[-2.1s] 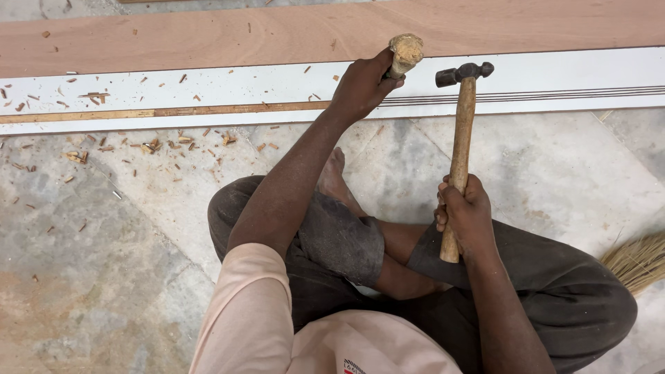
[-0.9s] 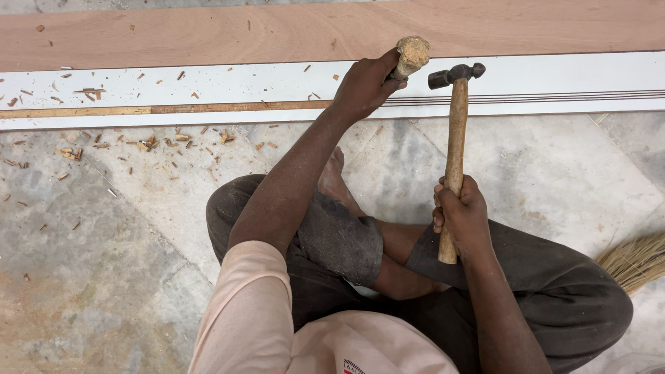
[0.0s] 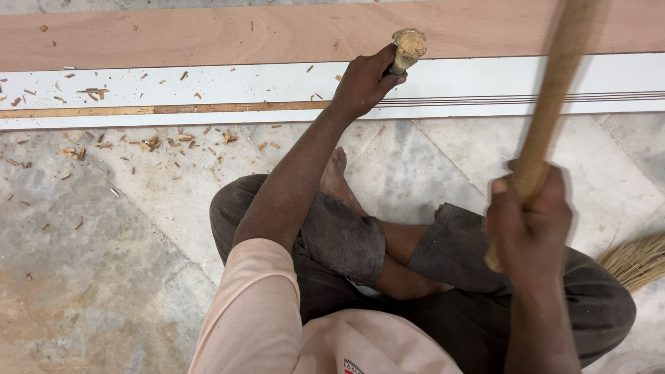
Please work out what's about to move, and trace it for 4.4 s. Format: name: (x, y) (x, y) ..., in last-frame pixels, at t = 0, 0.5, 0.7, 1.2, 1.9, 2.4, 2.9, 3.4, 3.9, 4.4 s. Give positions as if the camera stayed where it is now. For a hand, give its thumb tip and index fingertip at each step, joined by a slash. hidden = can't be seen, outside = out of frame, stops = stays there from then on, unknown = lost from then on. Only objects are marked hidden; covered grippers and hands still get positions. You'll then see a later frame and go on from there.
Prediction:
ball-peen hammer with wooden handle: (549, 109) (519, 98) (574, 87) (461, 134) (477, 135) (475, 139) (492, 116) (467, 133) (483, 142) (452, 159)
chisel with pale mushroomed wooden handle: (398, 66) (396, 72) (395, 73) (404, 77) (381, 53) (382, 65) (392, 76) (403, 76) (417, 86) (370, 100)
left hand: (405, 77)/(402, 55) (404, 81)/(400, 60) (403, 82)/(396, 66) (407, 87)/(405, 68) (390, 61)/(386, 42) (392, 74)/(386, 59) (398, 82)/(395, 60) (405, 87)/(405, 68) (413, 92)/(417, 79) (369, 94)/(373, 88)
right hand: (500, 178)/(508, 173) (505, 173)/(522, 162) (495, 164)/(508, 157) (461, 174)/(471, 168) (455, 178)/(457, 177) (454, 179)/(457, 177) (462, 175)/(472, 171) (452, 179)/(458, 176) (468, 178)/(470, 179) (442, 183)/(443, 185)

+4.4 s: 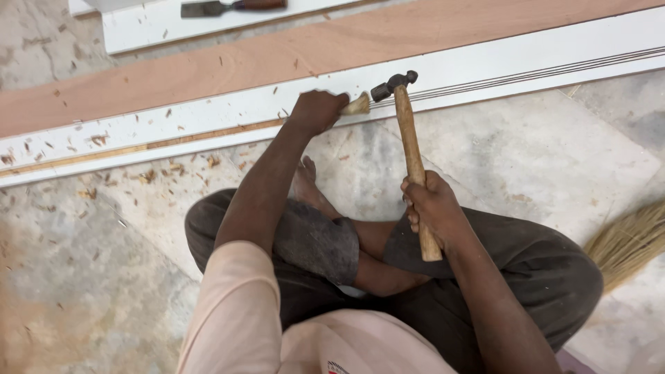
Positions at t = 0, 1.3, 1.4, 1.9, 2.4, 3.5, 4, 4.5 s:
ball-peen hammer with wooden handle: (412, 154) (433, 130) (466, 109) (479, 108) (507, 90) (427, 147) (468, 123) (446, 131)
chisel with pale mushroomed wooden handle: (341, 109) (367, 85) (369, 85) (364, 86) (364, 85) (370, 94) (311, 89) (353, 81)
left hand: (339, 104)/(342, 98) (369, 95)/(370, 77) (369, 96)/(370, 78) (365, 99)/(363, 83) (368, 95)/(364, 76) (361, 102)/(364, 91) (315, 97)/(311, 83) (362, 87)/(356, 71)
right hand: (405, 178)/(407, 180) (423, 173)/(425, 169) (436, 167)/(438, 162) (445, 163)/(448, 160) (463, 158)/(466, 152) (417, 175)/(420, 175) (442, 157)/(445, 158) (428, 164)/(431, 165)

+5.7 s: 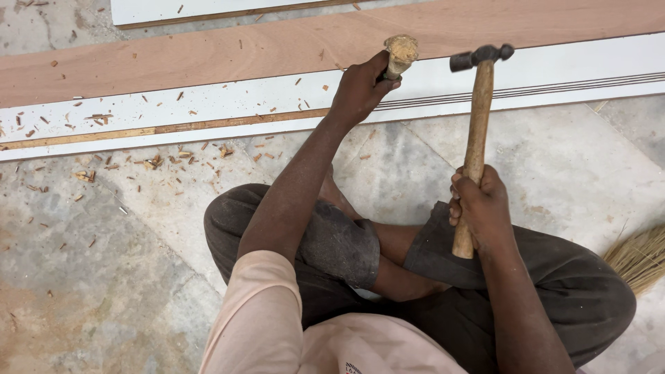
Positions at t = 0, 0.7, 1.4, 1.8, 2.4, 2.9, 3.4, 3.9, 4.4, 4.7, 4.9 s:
ball-peen hammer with wooden handle: (477, 138) (492, 99) (624, 61) (532, 85) (509, 121) (535, 107) (489, 117) (491, 113) (509, 94) (440, 125) (488, 108)
chisel with pale mushroomed wooden handle: (391, 73) (394, 70) (391, 67) (396, 71) (415, 75) (386, 66) (377, 73) (375, 76) (381, 83) stops
left hand: (399, 82)/(395, 61) (402, 79)/(395, 61) (397, 80)/(389, 64) (401, 82)/(395, 68) (412, 89)/(411, 73) (391, 79)/(382, 64) (386, 80)/(379, 65) (385, 80)/(377, 70) (389, 87)/(381, 76) (390, 87)/(381, 74) (391, 90)/(387, 71)
right hand: (455, 176)/(459, 175) (488, 162)/(501, 151) (540, 130)/(555, 122) (498, 150)/(504, 153) (477, 170)/(480, 169) (493, 163)/(497, 162) (466, 168)/(469, 167) (467, 172)/(469, 167) (475, 169)/(480, 164) (453, 172)/(465, 166) (468, 173)/(475, 168)

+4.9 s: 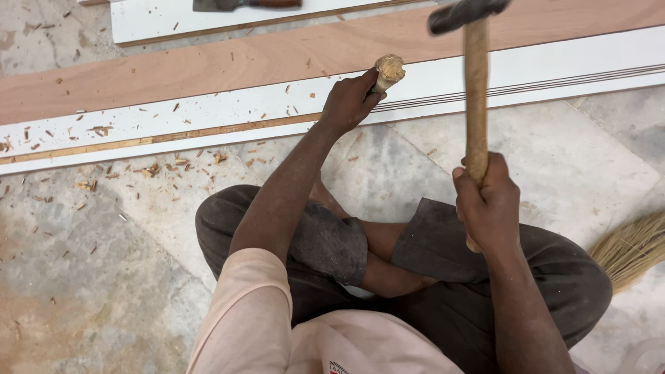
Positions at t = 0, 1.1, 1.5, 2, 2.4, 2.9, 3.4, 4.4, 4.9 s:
ball-peen hammer with wooden handle: (476, 109) (580, 101) (476, 117) (478, 121) (482, 127) (489, 120) (501, 118) (505, 105) (487, 107)
chisel with pale mushroomed wooden handle: (378, 87) (403, 78) (405, 70) (404, 78) (411, 83) (375, 89) (394, 76) (381, 83) (368, 81)
left hand: (384, 94)/(380, 76) (407, 87)/(404, 70) (409, 85)/(404, 72) (406, 87)/(402, 74) (410, 92)/(408, 80) (373, 98)/(371, 92) (399, 85)/(391, 71) (389, 88)/(380, 78) (377, 86)/(371, 73)
right hand: (458, 172)/(465, 168) (521, 155)/(530, 155) (469, 168)/(478, 168) (466, 166)/(469, 167) (468, 168)/(471, 169) (462, 168)/(466, 169) (471, 163)/(474, 164) (470, 165)/(474, 165) (459, 168)/(462, 167)

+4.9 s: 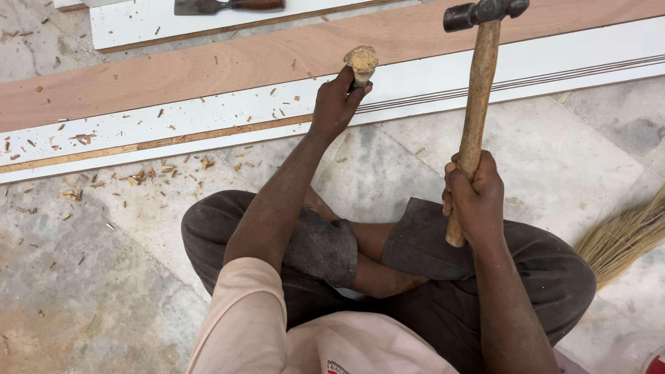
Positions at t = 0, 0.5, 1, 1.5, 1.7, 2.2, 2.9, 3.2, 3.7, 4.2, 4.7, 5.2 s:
ball-peen hammer with wooden handle: (477, 104) (425, 119) (458, 123) (461, 126) (456, 121) (431, 165) (389, 151) (385, 150) (361, 156) (383, 138) (424, 130) (422, 141)
chisel with pale mushroomed wooden handle: (359, 81) (360, 82) (399, 74) (402, 82) (376, 82) (259, 98) (276, 105) (277, 110) (263, 112) (252, 109) (269, 109) (328, 107)
left hand: (368, 85)/(361, 73) (373, 88)/(363, 82) (401, 83)/(395, 71) (397, 93)/(396, 83) (373, 97)/(370, 87) (263, 106)/(261, 98) (284, 102)/(262, 84) (293, 105)/(279, 104) (280, 100)/(269, 99) (267, 94)/(253, 91) (277, 97)/(275, 93) (331, 97)/(329, 102)
right hand: (450, 165)/(454, 165) (430, 173)/(442, 166) (444, 166)/(449, 168) (449, 165)/(453, 169) (445, 165)/(449, 168) (427, 176)/(426, 185) (387, 166)/(386, 173) (380, 166)/(383, 171) (344, 174)/(350, 172) (369, 149)/(369, 157) (410, 143)/(408, 142) (409, 152)/(411, 158)

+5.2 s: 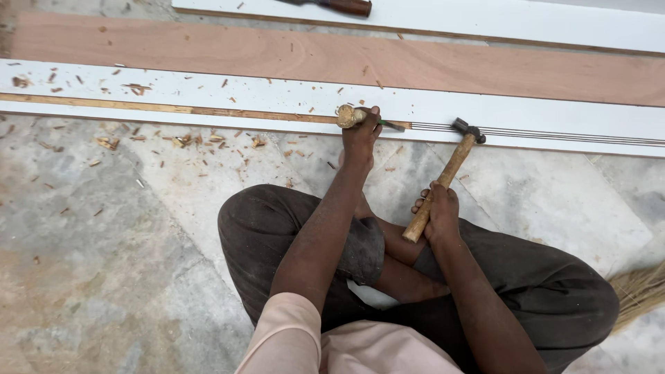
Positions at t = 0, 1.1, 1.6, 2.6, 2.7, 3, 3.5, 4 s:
ball-peen hammer with wooden handle: (447, 175) (395, 87) (400, 102) (385, 90) (365, 92) (384, 96) (388, 106) (367, 96)
chisel with pale mushroomed wooden handle: (369, 119) (390, 120) (401, 122) (404, 119) (406, 120) (413, 124) (442, 138) (411, 123)
left hand: (375, 112)/(371, 115) (400, 110)/(398, 118) (409, 110)/(407, 111) (409, 110)/(412, 110) (409, 111)/(411, 110) (419, 118)/(421, 120) (447, 128)/(448, 131) (415, 113)/(417, 113)
right hand: (434, 182)/(431, 187) (425, 116)/(434, 86) (421, 122)/(433, 96) (394, 109)/(404, 79) (385, 112)/(393, 80) (387, 112)/(398, 87) (404, 122)/(402, 91) (383, 117)/(380, 77)

